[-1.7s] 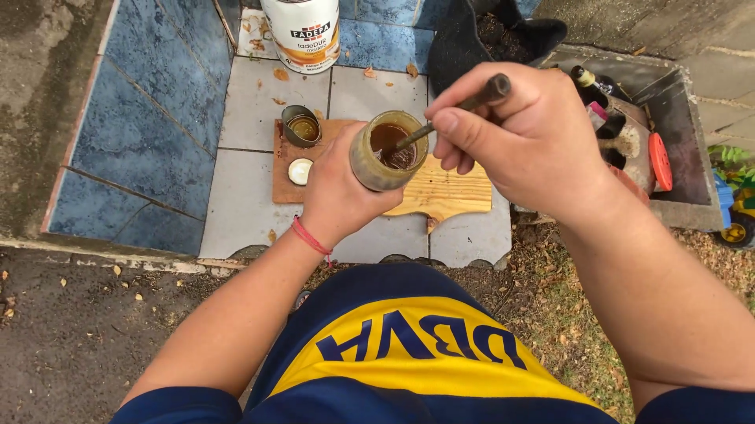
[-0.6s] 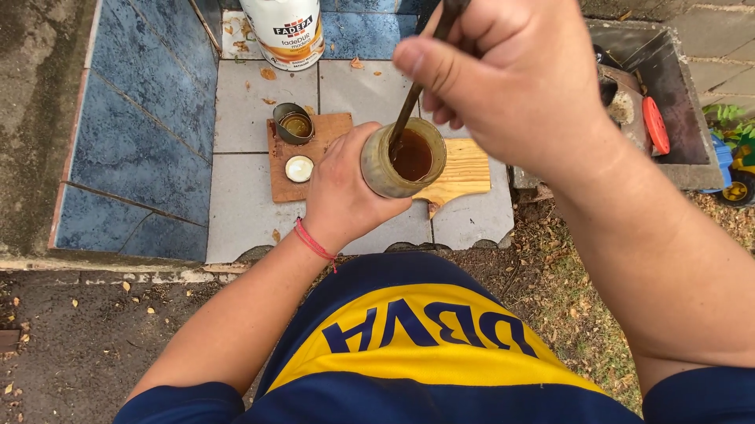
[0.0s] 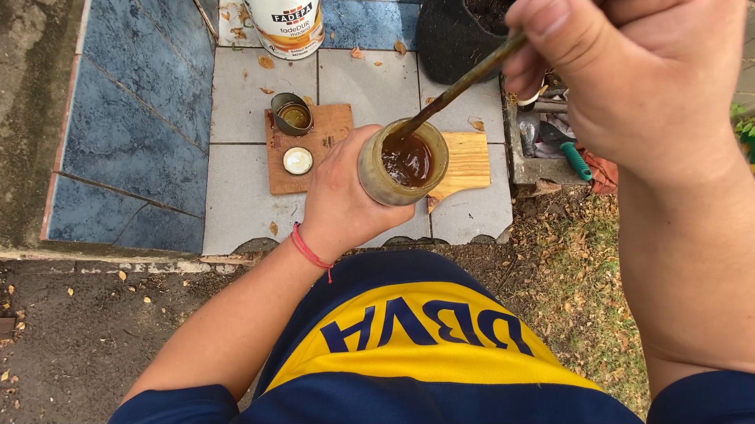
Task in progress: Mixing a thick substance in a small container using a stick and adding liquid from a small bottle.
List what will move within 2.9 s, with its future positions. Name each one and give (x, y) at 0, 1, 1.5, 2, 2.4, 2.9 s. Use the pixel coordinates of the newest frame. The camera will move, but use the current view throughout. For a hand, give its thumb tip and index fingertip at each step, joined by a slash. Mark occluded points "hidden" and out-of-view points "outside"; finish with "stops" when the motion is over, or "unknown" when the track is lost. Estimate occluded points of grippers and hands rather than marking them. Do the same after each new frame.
dark metal stirring stick: (466, 80) (515, 106) (496, 126) (518, 112) (531, 100) (531, 87)
right hand: (525, 1)/(523, 23) (560, 70)/(547, 69) (528, 99)/(536, 74) (575, 38)/(571, 49) (635, 22)/(595, 39) (613, 22)/(592, 40)

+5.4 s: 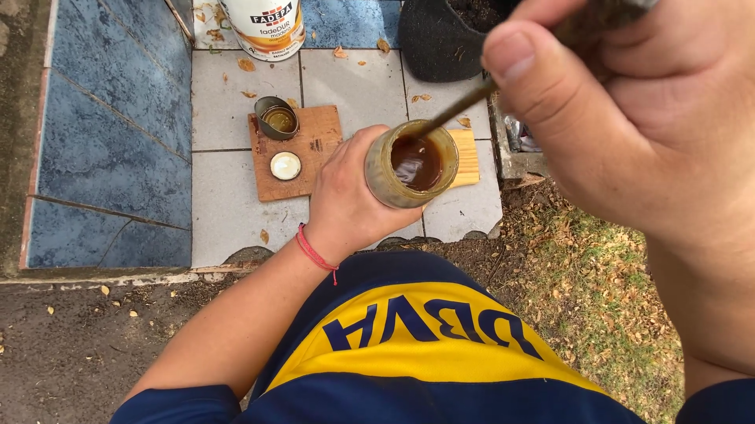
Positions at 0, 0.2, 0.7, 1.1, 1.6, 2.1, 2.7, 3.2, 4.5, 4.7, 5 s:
dark metal stirring stick: (478, 94) (454, 136) (433, 110) (431, 132) (436, 135) (426, 130) (430, 129) (425, 140) stops
left hand: (425, 203)/(394, 135) (428, 200)/(393, 135) (429, 178)/(410, 137) (420, 171)/(408, 137) (423, 176)/(410, 146) (422, 178)/(411, 148) (418, 180)/(408, 142) (376, 194)/(371, 182) outside/(3, 398) outside outside
right hand: (563, 88)/(580, 106) (449, 100)/(473, 115) (406, 119)/(419, 130) (415, 133)/(418, 138) (419, 134)/(424, 139) (417, 126)/(419, 135) (434, 122)/(431, 123) (485, 127)/(488, 100) (144, 322)/(146, 321) (252, 280)/(247, 279) (297, 301)/(298, 297)

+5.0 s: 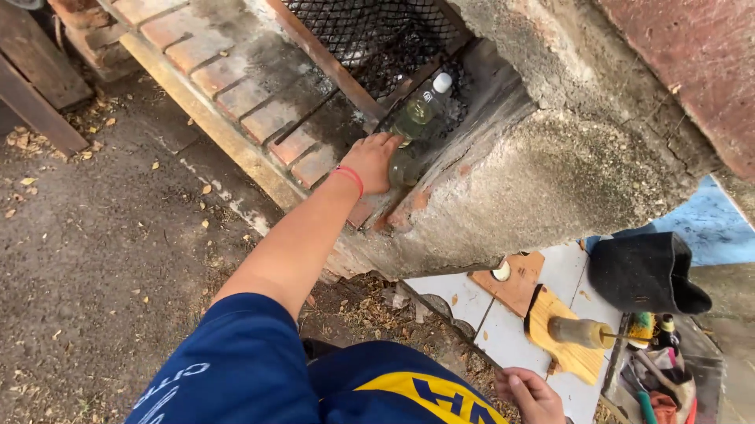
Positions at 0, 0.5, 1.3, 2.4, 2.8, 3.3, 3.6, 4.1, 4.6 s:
small clear bottle of yellowish liquid: (420, 112) (415, 120) (217, 195) (387, 333) (533, 397) outside outside outside (642, 410)
white bottle cap: (442, 82) (399, 94) (103, 171) (401, 336) (601, 391) (733, 422) outside outside (656, 399)
left hand: (381, 176)/(403, 133) (421, 92)/(432, 75) (179, 184)/(173, 151) (412, 366)/(386, 350) (593, 405)/(568, 399) outside outside outside (684, 416)/(701, 387)
right hand: (511, 377)/(502, 372) (491, 416)/(486, 407) (312, 178)/(289, 154) (344, 350)/(363, 300) (477, 378)/(515, 360) outside/(607, 386) outside/(648, 420) outside/(633, 413) (621, 413)/(649, 398)

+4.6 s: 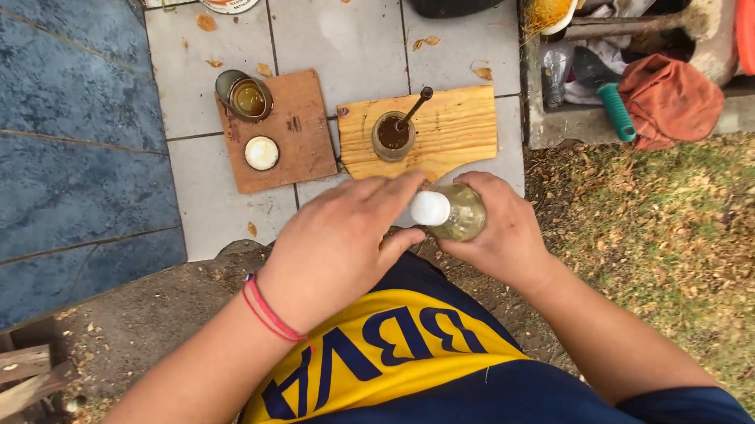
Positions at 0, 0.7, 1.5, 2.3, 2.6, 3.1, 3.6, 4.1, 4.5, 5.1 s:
small clear bottle of yellowish liquid: (459, 212) (446, 188) (455, 158) (455, 142) (453, 142) (454, 144) (453, 142) (442, 152) (399, 218) (272, 266)
white bottle cap: (429, 208) (401, 176) (336, 144) (295, 227) (298, 227) (290, 225) (289, 228) (299, 224) (310, 239) (218, 295)
left hand: (418, 242)/(427, 171) (439, 182)/(381, 176) (348, 146)/(337, 159) (282, 215)/(295, 223) (288, 220)/(297, 226) (288, 221)/(296, 228) (288, 225)/(294, 231) (303, 232)/(297, 214) (319, 262)/(307, 217) (236, 306)/(203, 290)
right hand: (437, 234)/(460, 187) (434, 208)/(454, 157) (443, 190)/(468, 128) (449, 174)/(468, 123) (447, 173)/(466, 122) (448, 175)/(470, 126) (448, 171)/(470, 122) (424, 185)/(450, 130) (390, 250)/(389, 186) (280, 284)/(269, 233)

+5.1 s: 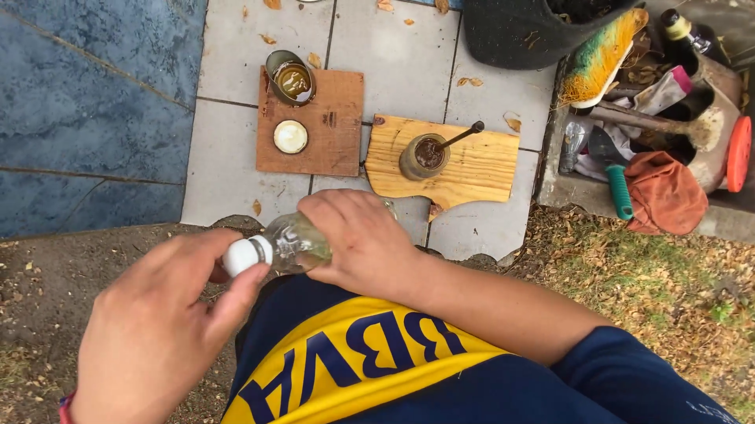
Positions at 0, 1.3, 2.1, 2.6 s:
small clear bottle of yellowish liquid: (297, 244) (89, 352) outside outside
white bottle cap: (242, 258) outside outside outside
left hand: (257, 273)/(229, 249) (57, 397)/outside outside outside
right hand: (295, 264)/(301, 211) (116, 380)/(99, 319) outside outside

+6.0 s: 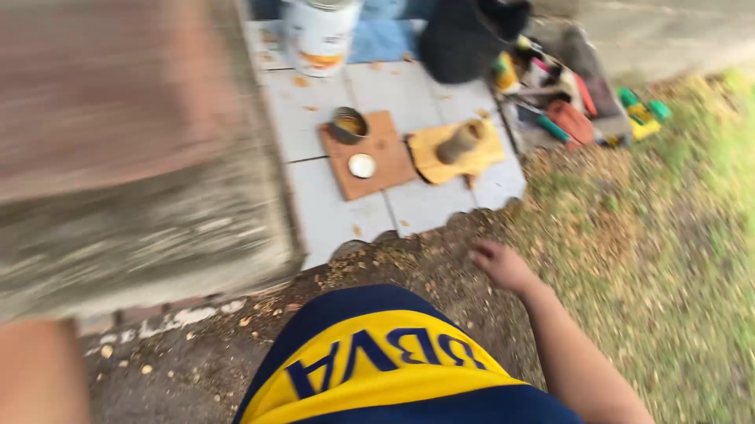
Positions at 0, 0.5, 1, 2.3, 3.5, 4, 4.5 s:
dark metal stirring stick: (491, 113) (491, 113) (490, 128) (496, 129) (491, 124) (505, 113) (540, 103)
right hand: (471, 256)/(475, 242) (516, 113)/(518, 98) (489, 124)/(488, 130) (493, 121)/(494, 131) (495, 112)/(496, 123) (510, 95)/(508, 108) (557, 80)/(552, 90)

